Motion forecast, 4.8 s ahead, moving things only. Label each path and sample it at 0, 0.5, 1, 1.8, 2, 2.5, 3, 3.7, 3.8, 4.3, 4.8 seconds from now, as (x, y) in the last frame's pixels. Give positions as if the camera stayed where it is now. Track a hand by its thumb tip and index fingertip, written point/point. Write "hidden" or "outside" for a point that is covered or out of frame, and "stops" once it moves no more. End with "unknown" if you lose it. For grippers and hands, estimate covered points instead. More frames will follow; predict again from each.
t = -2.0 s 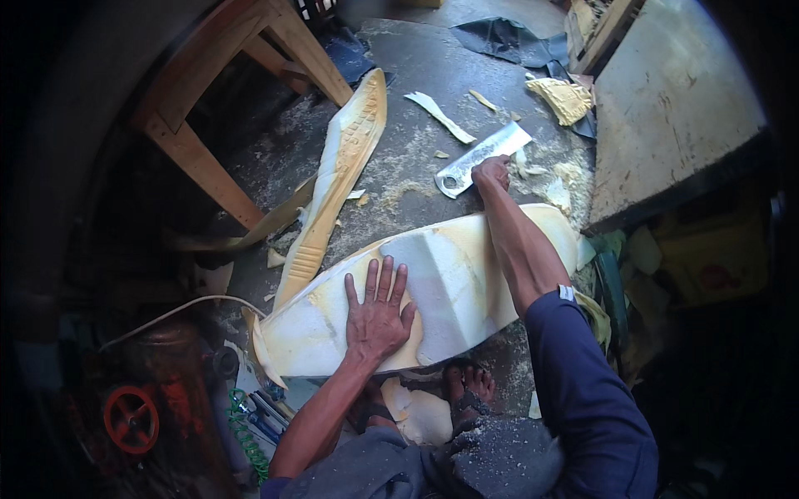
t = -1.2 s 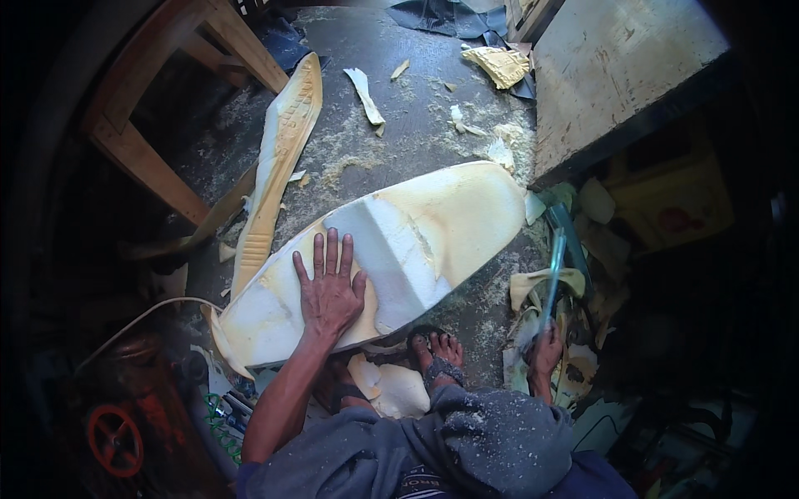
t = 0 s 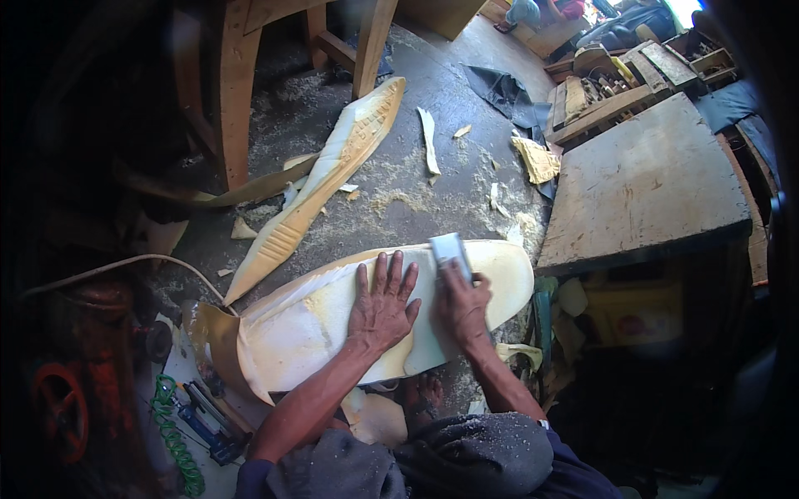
shiny metal rasp plate: (459, 287) (450, 285) (458, 280) (449, 288) (453, 283) (456, 283) (481, 271) (488, 257) (461, 275) (461, 296) (446, 277)
right hand: (453, 278)/(452, 259) (441, 277)/(438, 260) (446, 274)/(442, 253) (448, 276)/(443, 258) (452, 275)/(446, 260) (447, 281)/(444, 260) (465, 269)/(463, 252) (474, 257)/(474, 239) (458, 267)/(453, 248) (439, 290)/(440, 269) (426, 283)/(427, 256)

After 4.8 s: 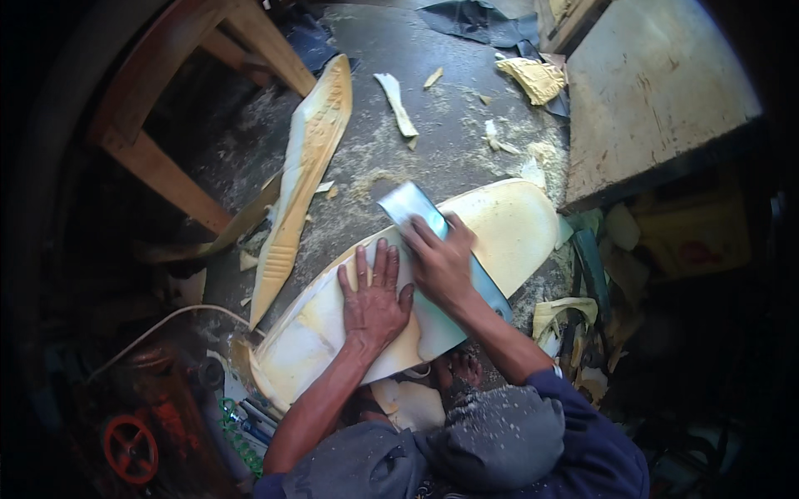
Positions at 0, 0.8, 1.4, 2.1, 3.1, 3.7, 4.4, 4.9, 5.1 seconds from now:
shiny metal rasp plate: (444, 249) (441, 237) (459, 255) (466, 277) (476, 299) (460, 249) (473, 230) (456, 238) (510, 207)
foam motorcycle seat cushion: (409, 289) (414, 281) (415, 279) (411, 284) (419, 278) (415, 274) stops
right hand: (425, 261)/(414, 234) (421, 257)/(410, 234) (437, 260)/(426, 237) (439, 271)/(429, 248) (444, 278)/(435, 260) (437, 244)/(426, 223) (434, 215)/(435, 197) (445, 205)/(449, 190) (467, 195)/(467, 181)

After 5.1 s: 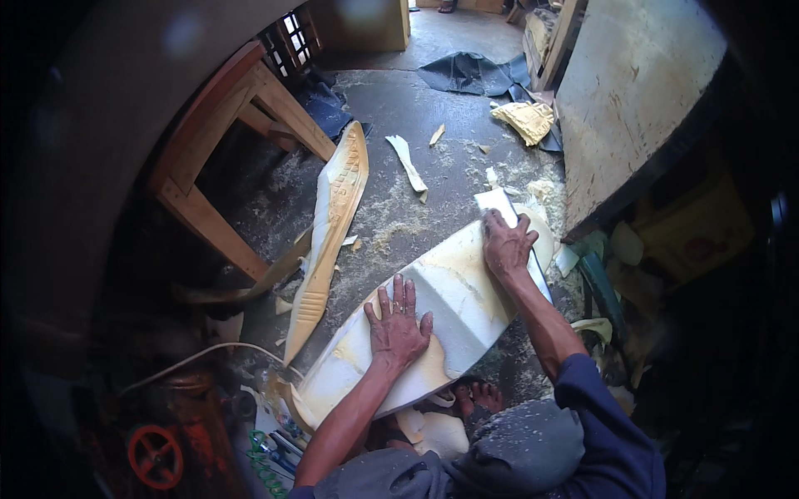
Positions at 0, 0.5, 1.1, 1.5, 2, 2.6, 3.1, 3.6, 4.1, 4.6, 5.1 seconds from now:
shiny metal rasp plate: (514, 243) (447, 287) (478, 259) (455, 276) (493, 243) (505, 231) (453, 280) (516, 231) (455, 285) (504, 230) (454, 268)
right hand: (474, 238)/(474, 225) (455, 249)/(452, 233) (466, 246)/(463, 231) (454, 251)/(448, 235) (468, 238)/(466, 224) (471, 230)/(473, 217) (440, 264)/(432, 244) (487, 229)/(486, 213) (448, 274)/(440, 252) (472, 236)/(472, 223) (453, 247)/(446, 232)

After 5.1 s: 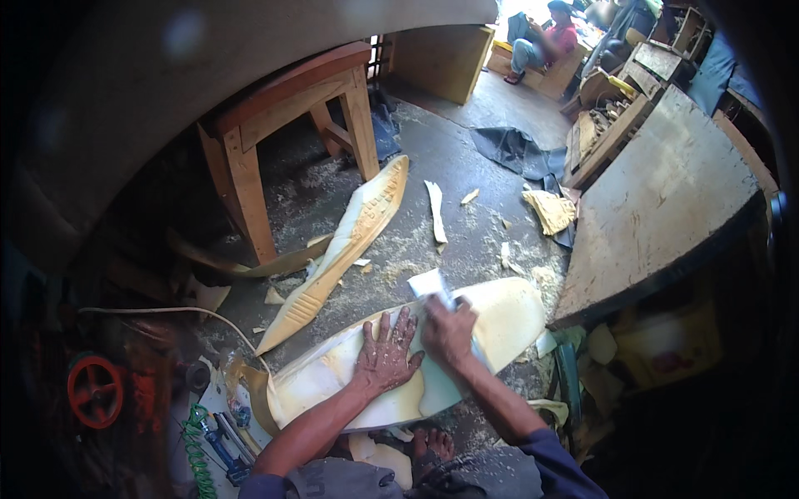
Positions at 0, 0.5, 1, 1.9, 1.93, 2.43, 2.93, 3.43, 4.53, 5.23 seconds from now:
shiny metal rasp plate: (448, 321) (500, 301) (444, 318) (509, 301) (490, 308) (457, 334) (523, 312) (446, 345) (524, 322) (546, 409)
foam motorcycle seat cushion: (415, 356) (414, 363) (411, 361) (417, 358) (416, 357) (417, 354) (415, 352) (414, 355) (412, 348) (477, 317)
left hand: (419, 355)/(412, 318) (422, 355)/(413, 318) (422, 355)/(413, 319) (413, 361)/(405, 324) (413, 361)/(405, 324) (411, 361)/(405, 323) (412, 359)/(405, 322) (413, 360)/(405, 323) (423, 352)/(419, 313) (440, 367)/(468, 367)
right hand: (453, 302)/(453, 286) (470, 298)/(470, 287) (443, 305)/(441, 288) (470, 293)/(471, 286) (461, 298)/(462, 287) (460, 310)/(468, 294) (489, 314)/(494, 299) (442, 325)/(442, 305) (511, 333)/(521, 316) (524, 423)/(544, 403)

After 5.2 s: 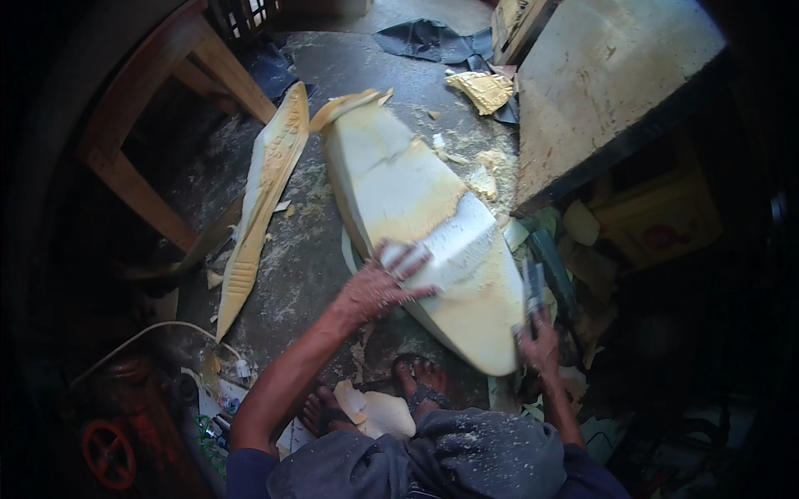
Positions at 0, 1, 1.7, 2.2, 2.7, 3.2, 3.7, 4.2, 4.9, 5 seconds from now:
shiny metal rasp plate: (536, 309) (410, 183) (407, 233) (378, 200) (373, 186) (416, 251) (375, 184) (381, 178) (370, 160) (405, 203)
foam motorcycle seat cushion: (422, 225) (374, 169) (358, 180) stops
left hand: (399, 292)/(429, 283) (290, 260)/(310, 233) (313, 225)/(297, 193) (315, 219)/(298, 190) stops
right hand: (515, 330)/(531, 302) (449, 272)/(433, 238) (428, 274)/(405, 249) (419, 255)/(392, 227) (425, 265)/(401, 240) (438, 287)/(413, 264) (429, 257)/(400, 231) (436, 256)/(409, 231) (431, 243)/(405, 219) (445, 264)/(417, 237)

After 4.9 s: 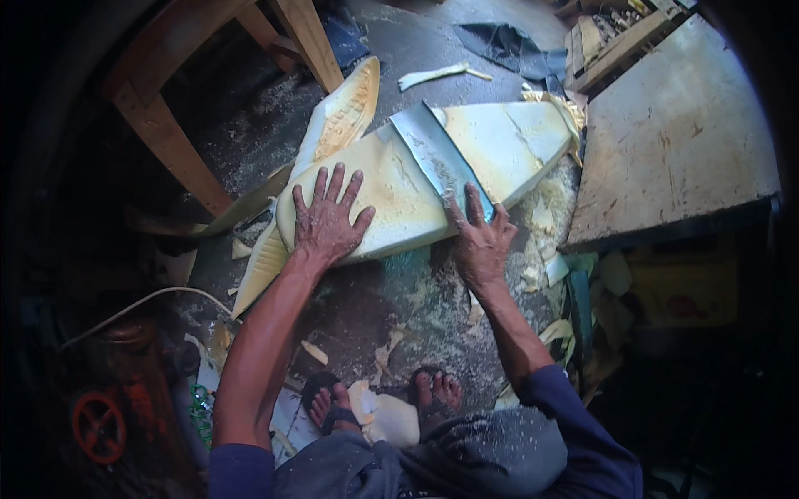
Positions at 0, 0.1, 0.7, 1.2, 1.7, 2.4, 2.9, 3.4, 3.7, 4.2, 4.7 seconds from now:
shiny metal rasp plate: (441, 162) (467, 217) (446, 168) (457, 201) (495, 296) (434, 169) (435, 232) (461, 246) (476, 254) (448, 202) (449, 179)
right hand: (484, 264)/(464, 234) (491, 288)/(472, 256) (481, 259)/(463, 228) (490, 278)/(473, 248) (502, 342)/(491, 313) (467, 272)/(451, 243) (457, 296)/(442, 265) (480, 302)/(462, 268) (486, 298)/(471, 264) (474, 273)/(455, 240) (483, 272)/(465, 239)

